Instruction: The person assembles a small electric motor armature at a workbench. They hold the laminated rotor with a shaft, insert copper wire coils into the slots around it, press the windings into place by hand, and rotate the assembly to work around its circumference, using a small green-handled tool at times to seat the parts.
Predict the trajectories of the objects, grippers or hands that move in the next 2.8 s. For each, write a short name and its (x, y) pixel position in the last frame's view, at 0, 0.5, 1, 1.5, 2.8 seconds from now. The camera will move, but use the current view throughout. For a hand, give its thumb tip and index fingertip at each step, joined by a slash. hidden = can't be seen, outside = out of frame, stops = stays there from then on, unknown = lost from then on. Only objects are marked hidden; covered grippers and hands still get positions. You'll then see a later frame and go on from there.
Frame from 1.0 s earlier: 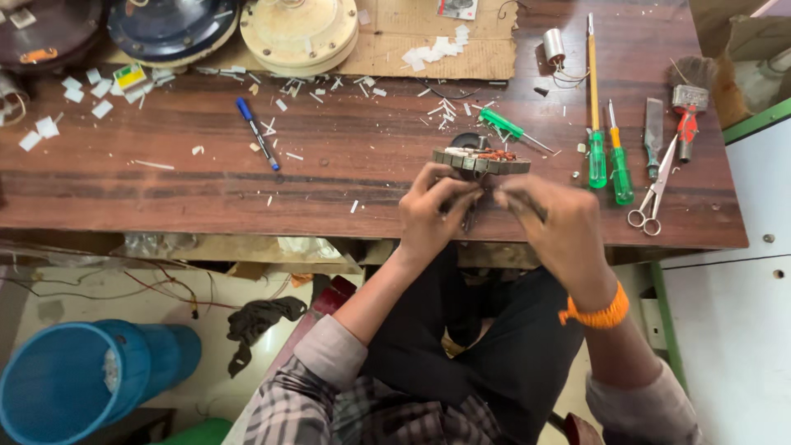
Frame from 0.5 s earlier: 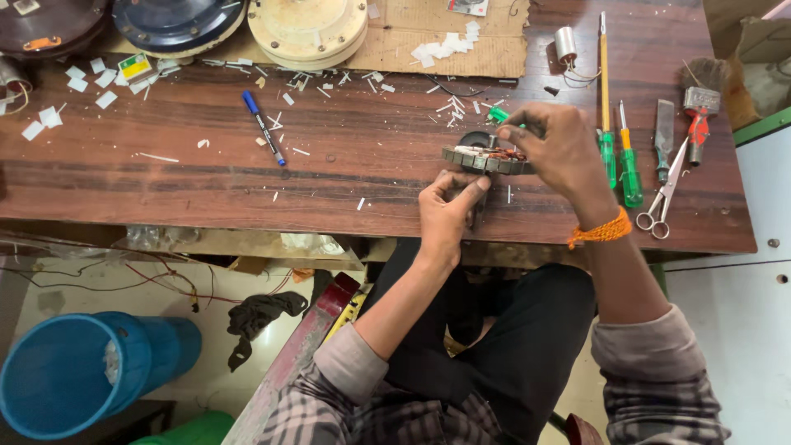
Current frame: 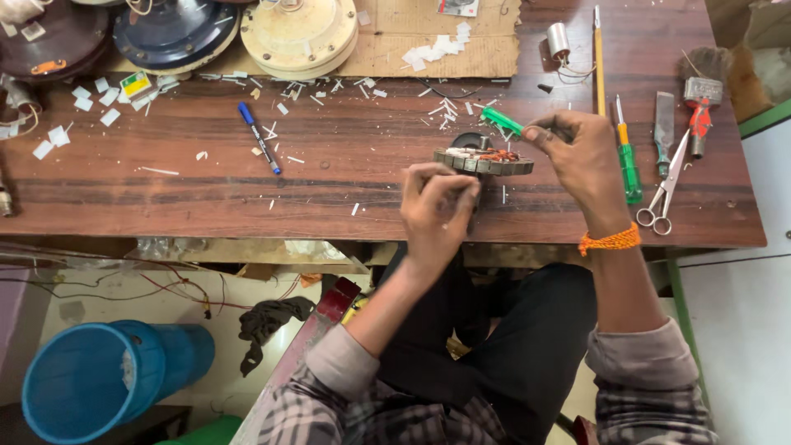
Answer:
thin copper wire: hidden hidden (481, 201) (494, 210) hidden
left hand: (477, 183)/(469, 174) (478, 182)/(497, 130) (456, 185)/(498, 160) (467, 196)/(475, 183) (476, 178)/(470, 187)
right hand: (525, 133)/(529, 130) (513, 191)/(515, 178) (485, 205)/(484, 197) (512, 231)/(510, 218) (508, 131)/(520, 131)

